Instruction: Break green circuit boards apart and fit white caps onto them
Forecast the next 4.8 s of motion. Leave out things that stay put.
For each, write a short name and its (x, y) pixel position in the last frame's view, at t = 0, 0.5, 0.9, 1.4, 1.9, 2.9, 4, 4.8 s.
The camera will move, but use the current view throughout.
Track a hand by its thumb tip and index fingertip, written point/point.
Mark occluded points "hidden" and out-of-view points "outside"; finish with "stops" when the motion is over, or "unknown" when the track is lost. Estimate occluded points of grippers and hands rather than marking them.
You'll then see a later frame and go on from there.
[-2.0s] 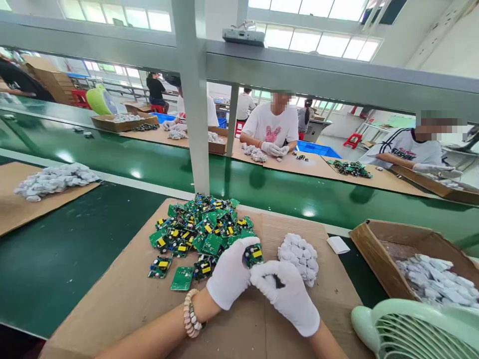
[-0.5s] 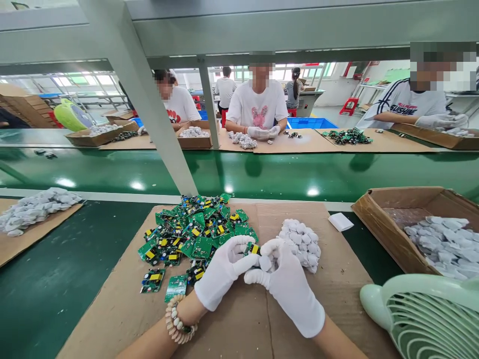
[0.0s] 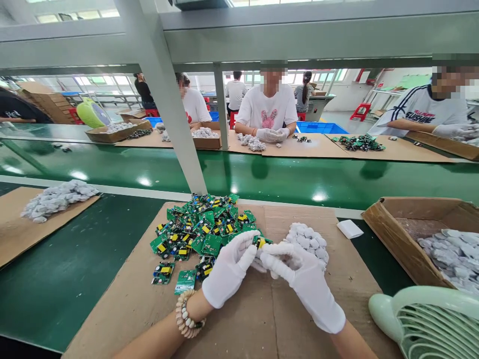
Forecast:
green circuit board with yellow parts: (260, 242) (257, 251) (261, 253) (268, 267) (263, 270) (264, 279) (258, 269) (258, 268)
white plastic cap: (261, 256) (264, 259) (267, 264) (279, 268) (256, 269) (259, 277) (268, 269) (269, 269)
left hand: (260, 248)/(258, 233) (265, 264)/(260, 243) (267, 274)/(260, 242) (270, 280)/(267, 241) (275, 294)/(274, 253) (276, 309)/(285, 261) (274, 303)/(271, 253) (274, 293)/(277, 252)
right hand: (265, 257)/(262, 250) (262, 254)/(256, 264) (264, 257)/(260, 242) (281, 259)/(277, 273) (268, 268)/(257, 262) (271, 276)/(272, 275) (269, 283)/(258, 268) (273, 277)/(259, 259)

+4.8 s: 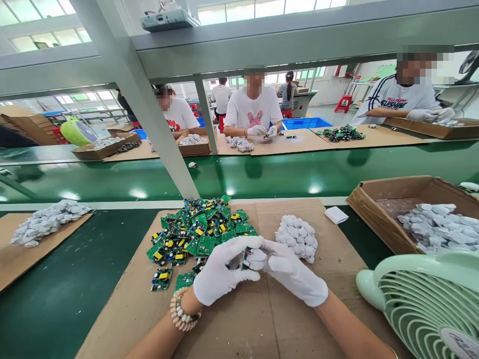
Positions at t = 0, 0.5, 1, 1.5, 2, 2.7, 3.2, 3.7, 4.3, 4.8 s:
green circuit board with yellow parts: (246, 259) (251, 264) (252, 263) (249, 260) (245, 257) (246, 262) (252, 248) (253, 263) (255, 259) (256, 264)
white plastic cap: (257, 259) (258, 264) (260, 264) (257, 261) (254, 258) (255, 266) (260, 254) (253, 273) (253, 268) (260, 271)
left hand: (263, 280)/(264, 243) (266, 285)/(268, 246) (266, 281)/(267, 244) (265, 274)/(267, 244) (261, 275)/(260, 244) (260, 285)/(264, 254) (260, 272)/(252, 229) (263, 270)/(260, 242) (264, 266)/(258, 235) (262, 269)/(260, 242)
right hand: (259, 264)/(247, 252) (252, 261)/(254, 259) (257, 258)/(256, 259) (250, 256)/(241, 252) (259, 259)/(243, 251) (254, 265)/(256, 269) (265, 239)/(260, 256) (258, 247)/(251, 257) (253, 245)/(247, 257) (264, 247)/(265, 269)

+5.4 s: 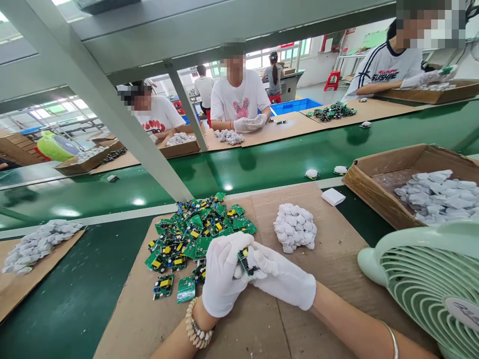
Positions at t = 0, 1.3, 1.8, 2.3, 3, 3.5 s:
green circuit board with yellow parts: (246, 260) (248, 261) (244, 265) (239, 268) (244, 265) (245, 252)
white plastic cap: (252, 262) (254, 261) (251, 260) (248, 263) (252, 259) (250, 246)
left hand: (257, 263)/(249, 240) (259, 259)/(251, 237) (260, 266)/(249, 240) (264, 277)/(249, 239) (263, 264)/(250, 241) (248, 249)/(242, 232)
right hand: (253, 251)/(250, 262) (255, 241)/(247, 256) (257, 237)/(257, 267) (260, 237)/(254, 267) (249, 245)/(252, 265) (241, 264)/(239, 231)

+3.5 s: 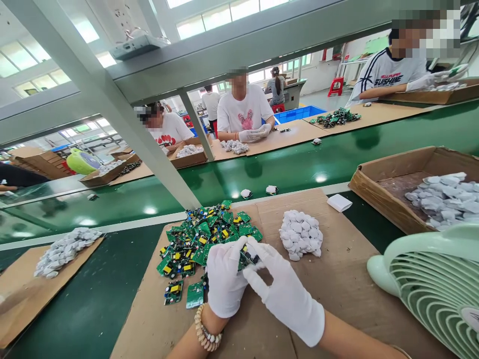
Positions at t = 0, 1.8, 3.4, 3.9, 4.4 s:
green circuit board with yellow parts: (248, 255) (172, 272) stops
white plastic cap: (252, 249) (171, 265) stops
left hand: (253, 255)/(246, 238) (278, 342)/(264, 247) outside/(242, 266) unknown
right hand: (246, 269)/(244, 237) (259, 276)/(236, 252) (275, 289)/(279, 308) (253, 340)/(267, 343) outside/(257, 276)

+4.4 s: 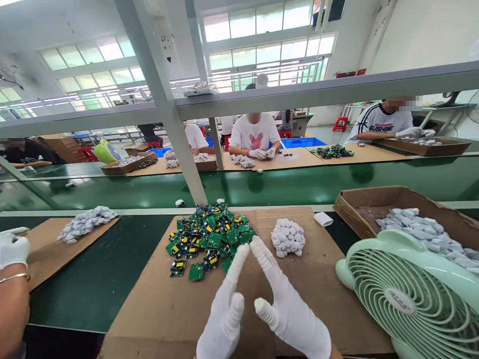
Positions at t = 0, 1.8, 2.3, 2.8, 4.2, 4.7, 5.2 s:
green circuit board with yellow parts: hidden hidden hidden hidden (252, 232) (267, 282) (267, 280)
left hand: (244, 287)/(244, 248) outside/(268, 263) (288, 327)/(280, 278) (265, 331)/(253, 262) (260, 234)/(260, 217) (271, 293)/(273, 270) (273, 293)/(270, 270)
right hand: (253, 307)/(254, 246) (282, 307)/(247, 285) unknown

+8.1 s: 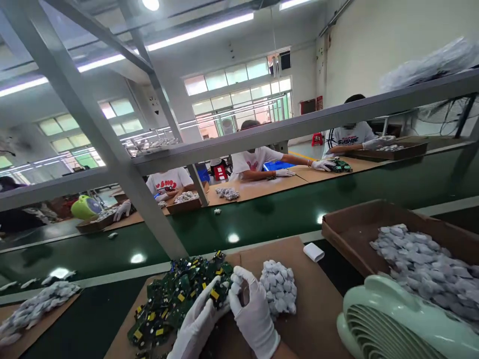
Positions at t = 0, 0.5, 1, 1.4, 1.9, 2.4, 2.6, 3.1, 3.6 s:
green circuit board with yellow parts: (218, 292) (209, 297) (209, 307) (204, 306) (207, 318) (205, 322) (203, 329) stops
white plastic cap: (236, 285) (217, 307) (214, 320) (213, 322) (218, 335) (212, 316) (209, 325) (209, 328) (212, 328)
left hand: (209, 298)/(215, 276) (203, 304)/(211, 278) (213, 338)/(219, 289) (207, 324)/(216, 293) (210, 327)/(220, 305) (212, 341)/(212, 299) (219, 347)/(216, 299) (217, 354)/(218, 308) (220, 356)/(219, 306)
right hand: (236, 290)/(235, 270) (218, 308)/(215, 292) (219, 318)/(212, 311) (214, 324)/(211, 298) (206, 347)/(217, 291) (211, 313)/(208, 313) (211, 326)/(209, 317) (210, 328)/(210, 318) (210, 324)/(210, 322)

